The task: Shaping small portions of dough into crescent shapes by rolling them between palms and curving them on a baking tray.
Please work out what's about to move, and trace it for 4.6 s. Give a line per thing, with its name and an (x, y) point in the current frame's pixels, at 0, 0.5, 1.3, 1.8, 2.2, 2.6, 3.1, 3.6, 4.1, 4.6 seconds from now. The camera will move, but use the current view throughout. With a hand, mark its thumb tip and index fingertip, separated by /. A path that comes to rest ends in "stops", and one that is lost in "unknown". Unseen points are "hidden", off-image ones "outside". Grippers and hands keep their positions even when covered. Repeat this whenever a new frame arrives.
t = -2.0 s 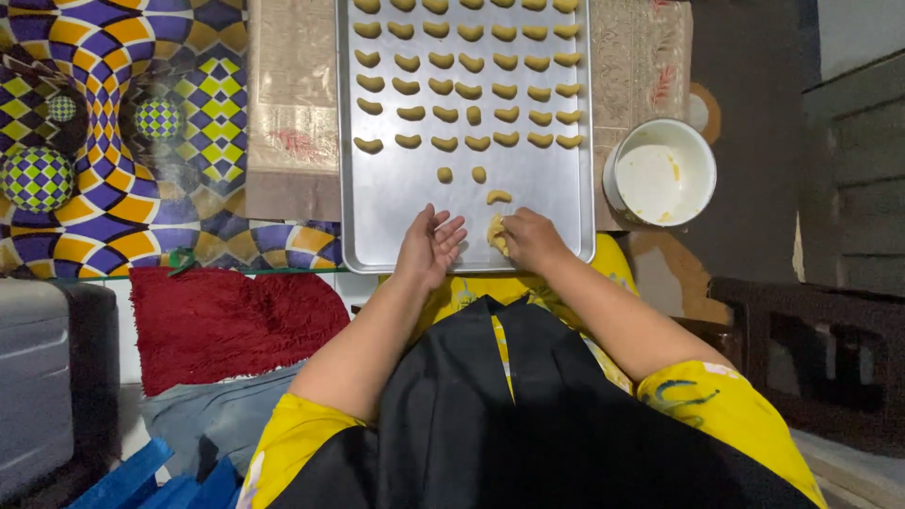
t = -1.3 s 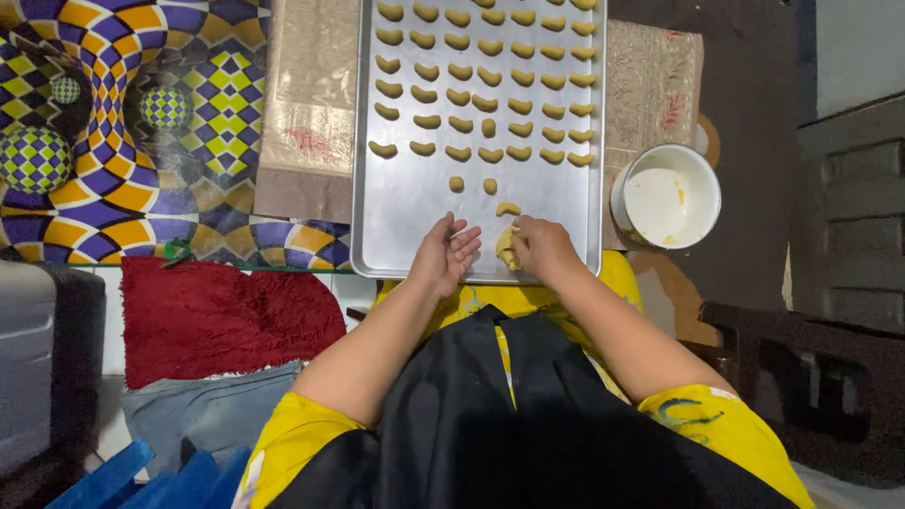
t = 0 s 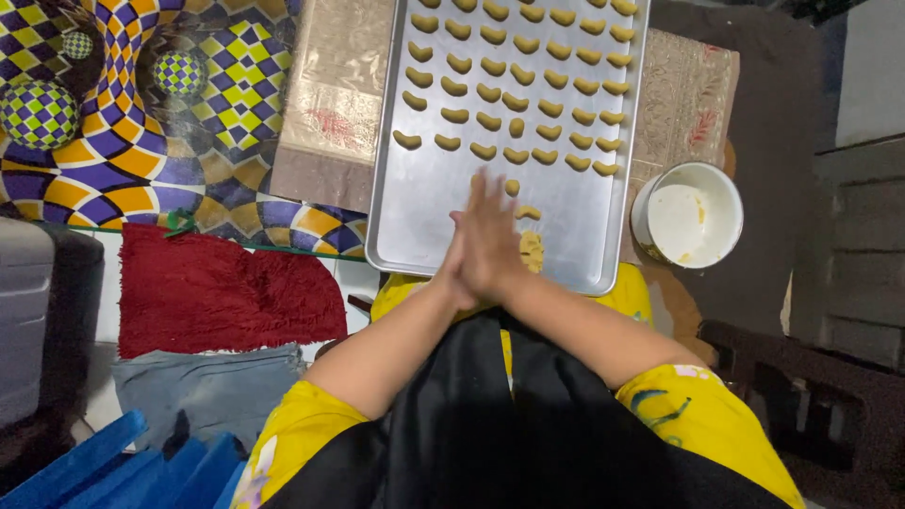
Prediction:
left hand: (443, 211)/(509, 218) (422, 197)/(490, 209) (439, 195)/(503, 206) (427, 198)/(496, 205) (440, 217)/(492, 214) (439, 211)/(505, 224) (419, 207)/(487, 214) (445, 214)/(501, 217) (429, 220)/(483, 210) (438, 205)/(502, 212)
right hand: (448, 267)/(475, 193) (444, 288)/(472, 205) (451, 283)/(469, 204) (451, 272)/(482, 192) (452, 266)/(480, 195) (457, 270)/(479, 197) (448, 293)/(463, 215) (450, 253)/(486, 182) (445, 313)/(458, 223) (467, 247)/(486, 187)

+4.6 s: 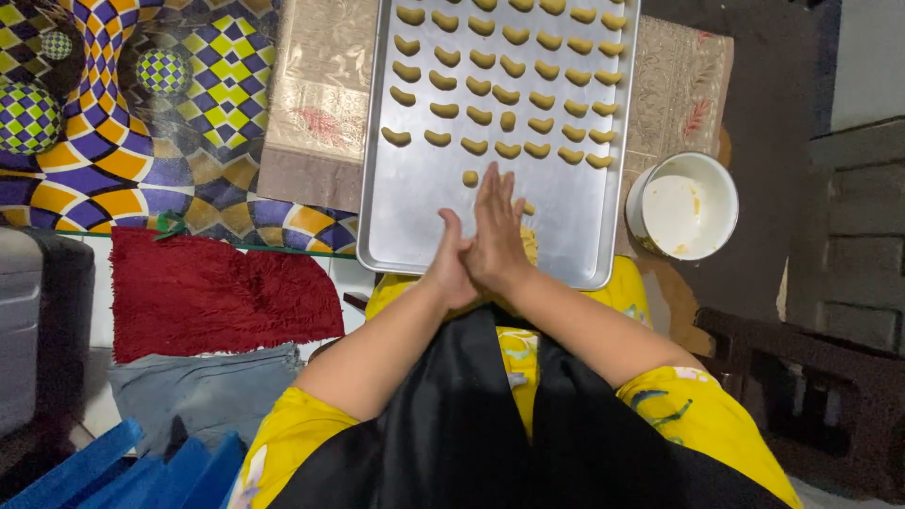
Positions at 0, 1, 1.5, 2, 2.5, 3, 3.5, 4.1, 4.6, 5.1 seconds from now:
left hand: (431, 202)/(496, 208) (421, 202)/(494, 217) (435, 200)/(498, 218) (414, 194)/(490, 203) (423, 202)/(499, 208) (428, 206)/(468, 196) (415, 201)/(486, 202) (429, 201)/(473, 196) (423, 194)/(481, 209) (427, 200)/(490, 209)
right hand: (461, 244)/(480, 183) (453, 249)/(480, 188) (449, 257)/(471, 190) (455, 273)/(470, 194) (458, 238)/(482, 178) (442, 293)/(459, 207) (451, 283)/(468, 203) (448, 294)/(465, 205) (454, 286)/(467, 210) (475, 239)/(492, 180)

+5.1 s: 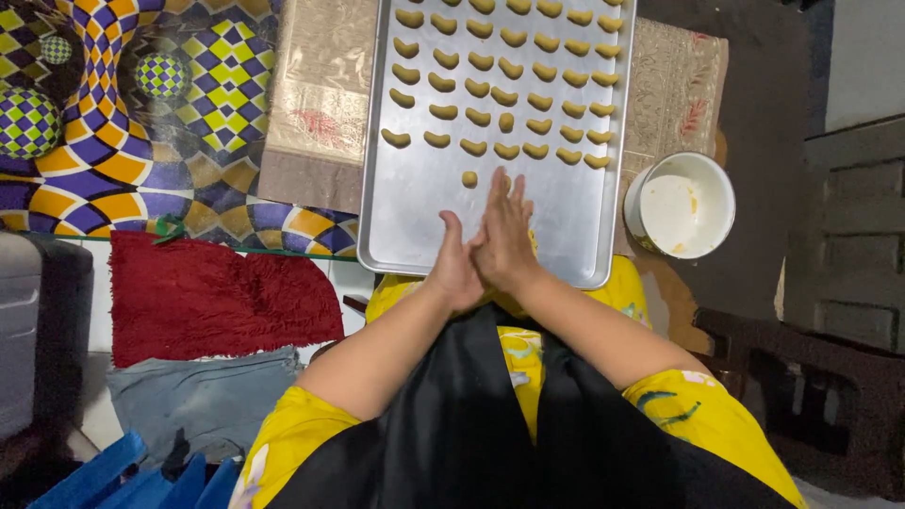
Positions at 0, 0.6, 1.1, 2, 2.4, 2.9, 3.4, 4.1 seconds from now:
left hand: (427, 201)/(490, 209) (421, 196)/(478, 207) (425, 203)/(505, 215) (438, 203)/(474, 193) (429, 196)/(482, 199) (421, 195)/(490, 201) (428, 206)/(496, 209) (419, 187)/(498, 194)
right hand: (476, 240)/(492, 180) (446, 286)/(456, 208) (460, 246)/(482, 185) (448, 294)/(464, 205) (438, 315)/(457, 216) (458, 281)/(474, 206) (475, 231)/(500, 174) (475, 256)/(491, 178)

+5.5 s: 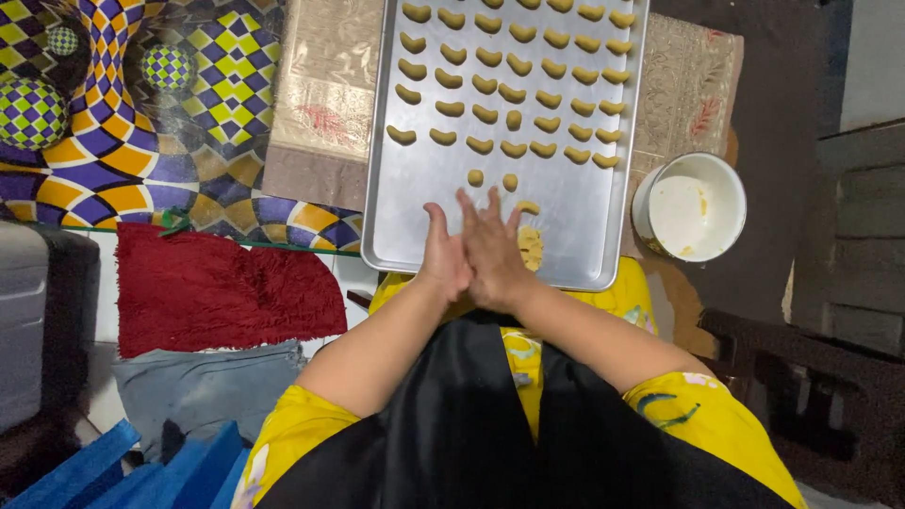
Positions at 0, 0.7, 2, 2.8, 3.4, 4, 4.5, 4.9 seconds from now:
small yellow dough ball: hidden hidden hidden (474, 256) (480, 249) (486, 241) (488, 220) (488, 207)
left hand: (420, 200)/(491, 202) (432, 191)/(485, 198) (428, 197)/(505, 202) (417, 203)/(496, 203) (428, 195)/(469, 190) (412, 193)/(481, 200) (426, 184)/(456, 198) (446, 193)/(455, 207)
right hand: (454, 280)/(470, 194) (455, 279)/(471, 199) (473, 249)/(493, 186) (470, 239)/(493, 175) (457, 266)/(477, 190) (473, 251)/(499, 177) (482, 227)/(484, 214) (526, 234)/(532, 217)

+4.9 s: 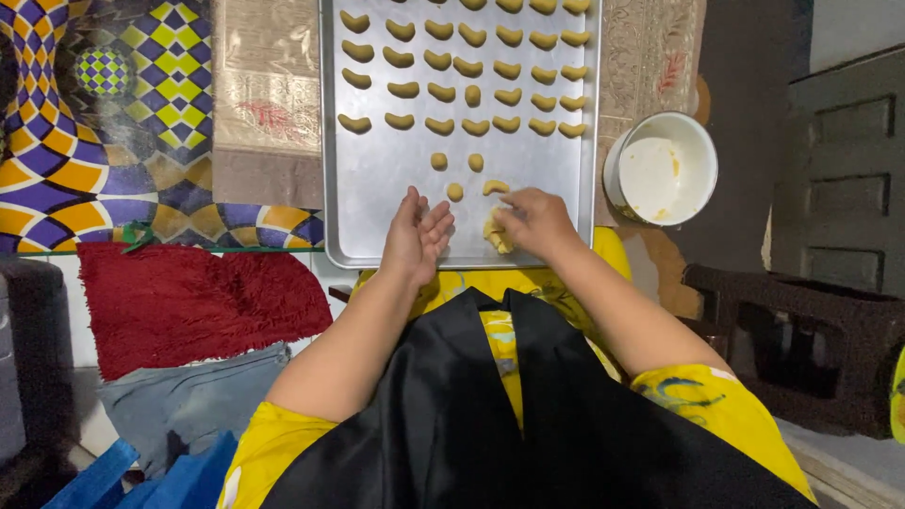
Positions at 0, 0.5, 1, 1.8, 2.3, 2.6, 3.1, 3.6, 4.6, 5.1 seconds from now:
small yellow dough piece: hidden hidden hidden (519, 217) (444, 238) hidden hidden hidden hidden (451, 250)
left hand: (407, 186)/(422, 197) (414, 190)/(434, 195) (416, 194)/(438, 199) (420, 196)/(443, 200) (413, 194)/(462, 197) (374, 194)/(450, 188) (377, 203)/(461, 189) (392, 202)/(440, 182) (388, 201)/(442, 191) (380, 194)/(470, 189)
right hand: (497, 217)/(502, 199) (495, 222)/(499, 213) (494, 213)/(506, 212) (517, 220)/(513, 205) (440, 240)/(439, 231) (413, 269)/(394, 194) (440, 247)/(443, 171) (418, 298)/(431, 189) (418, 307)/(428, 210) (434, 251)/(454, 181)

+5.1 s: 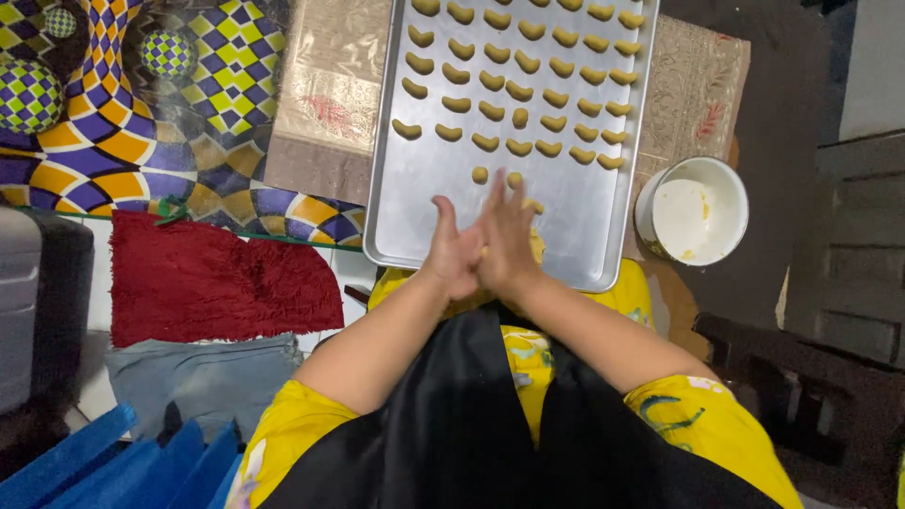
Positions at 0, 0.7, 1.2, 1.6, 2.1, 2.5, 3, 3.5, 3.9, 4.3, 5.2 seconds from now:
left hand: (428, 187)/(509, 196) (434, 196)/(507, 207) (448, 194)/(501, 203) (443, 193)/(503, 201) (426, 191)/(496, 196) (432, 193)/(489, 201) (447, 194)/(510, 201) (431, 201)/(495, 199) (437, 203)/(498, 203) (427, 192)/(482, 196) (438, 188)/(510, 198)
right hand: (464, 251)/(494, 187) (462, 256)/(492, 187) (461, 239)/(501, 175) (467, 241)/(495, 174) (461, 289)/(470, 205) (485, 232)/(511, 170) (466, 258)/(497, 176) (460, 275)/(477, 201) (440, 319)/(456, 222) (454, 293)/(470, 208) (473, 243)/(498, 173)

